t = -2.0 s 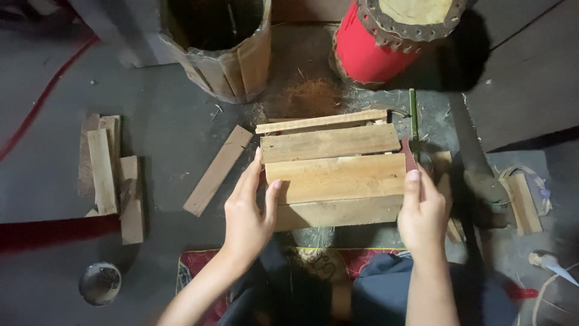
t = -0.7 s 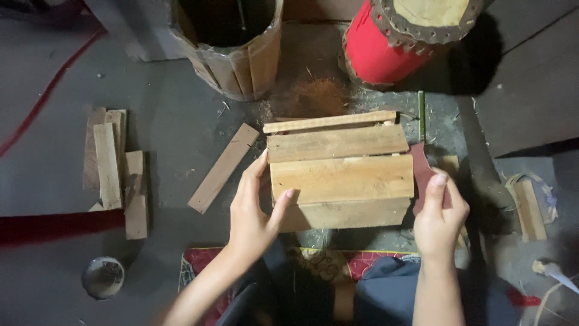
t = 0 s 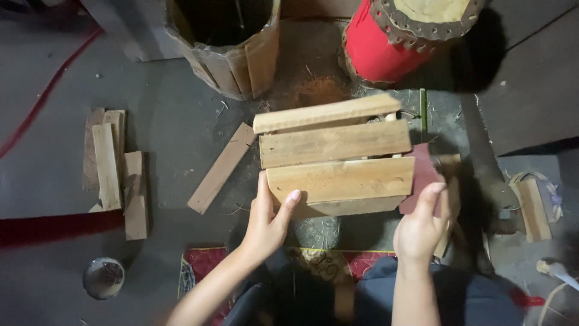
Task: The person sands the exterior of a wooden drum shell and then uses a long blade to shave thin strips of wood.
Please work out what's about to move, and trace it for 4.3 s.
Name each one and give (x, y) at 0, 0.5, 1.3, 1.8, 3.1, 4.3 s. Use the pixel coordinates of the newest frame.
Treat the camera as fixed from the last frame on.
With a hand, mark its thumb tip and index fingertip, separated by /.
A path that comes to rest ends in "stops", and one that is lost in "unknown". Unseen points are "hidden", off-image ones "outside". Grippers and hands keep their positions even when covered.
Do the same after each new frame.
sandpaper piece: (422, 177) (403, 177) (353, 181) (353, 182) (354, 178) (353, 176)
left hand: (297, 194)/(286, 172) (300, 203)/(287, 187) stops
right hand: (441, 186)/(422, 171) (377, 213)/(384, 185) (325, 201)/(338, 165) (326, 204)/(331, 168) (325, 201)/(332, 167) (330, 202)/(338, 167)

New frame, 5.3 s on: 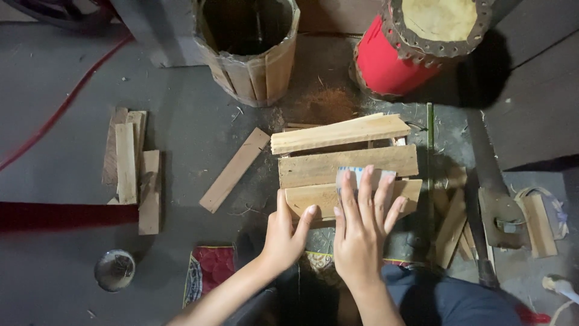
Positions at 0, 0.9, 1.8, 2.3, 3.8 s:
wooden slat drum shell: (346, 168) (345, 167) (346, 169) (344, 175) (334, 181)
sandpaper piece: (365, 184) (367, 183) (434, 191) (428, 192) (420, 201)
left hand: (312, 210)/(300, 192) (311, 210)/(301, 192) (311, 209)/(297, 188) (301, 218)/(295, 197) (278, 199)/(283, 180)
right hand: (337, 208)/(346, 172) (340, 206)/(347, 172) (412, 216)/(431, 179) (421, 185)/(409, 170) (415, 198)/(403, 177)

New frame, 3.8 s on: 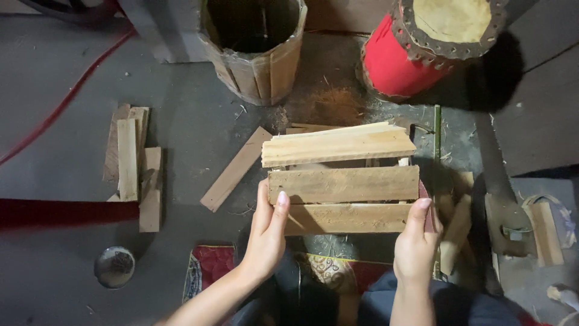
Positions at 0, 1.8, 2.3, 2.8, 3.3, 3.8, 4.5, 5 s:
wooden slat drum shell: (342, 181) (242, 29) (157, 86) stops
sandpaper piece: (428, 204) (404, 229) (381, 225) (369, 232) (374, 236) stops
notched wooden plank: (236, 168) (236, 168) (236, 168) (237, 160) (249, 148) (312, 146) stops
left hand: (283, 197)/(289, 178) (215, 72)/(201, 54) (247, 169)/(238, 149) (239, 174)/(242, 152) (246, 144)/(246, 126) (318, 147)/(314, 141) (320, 142)/(321, 131) (321, 141)/(323, 132)
right hand: (423, 200)/(412, 179) (394, 231)/(403, 212) (364, 229)/(390, 205) (362, 232)/(377, 213) (329, 228)/(335, 214) (333, 224)/(340, 217) (486, 231)/(493, 232) (477, 220)/(490, 226)

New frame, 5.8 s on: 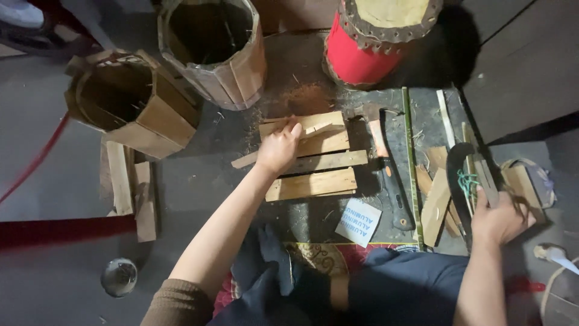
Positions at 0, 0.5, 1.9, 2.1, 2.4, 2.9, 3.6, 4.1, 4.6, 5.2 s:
hand saw with wooden handle: (479, 163) (534, 164) (339, 184) (339, 186) (332, 196) (332, 194) (332, 198) (330, 191) (317, 172) (312, 169)
right hand: (482, 189)/(497, 197) (508, 264)/(500, 267) (373, 263)/(373, 265) (369, 266)/(371, 270) (346, 313)/(352, 285) (356, 289)/(354, 286) (362, 295)/(358, 285) (361, 283)/(361, 269) (350, 255)/(345, 257) (345, 248)/(341, 248)

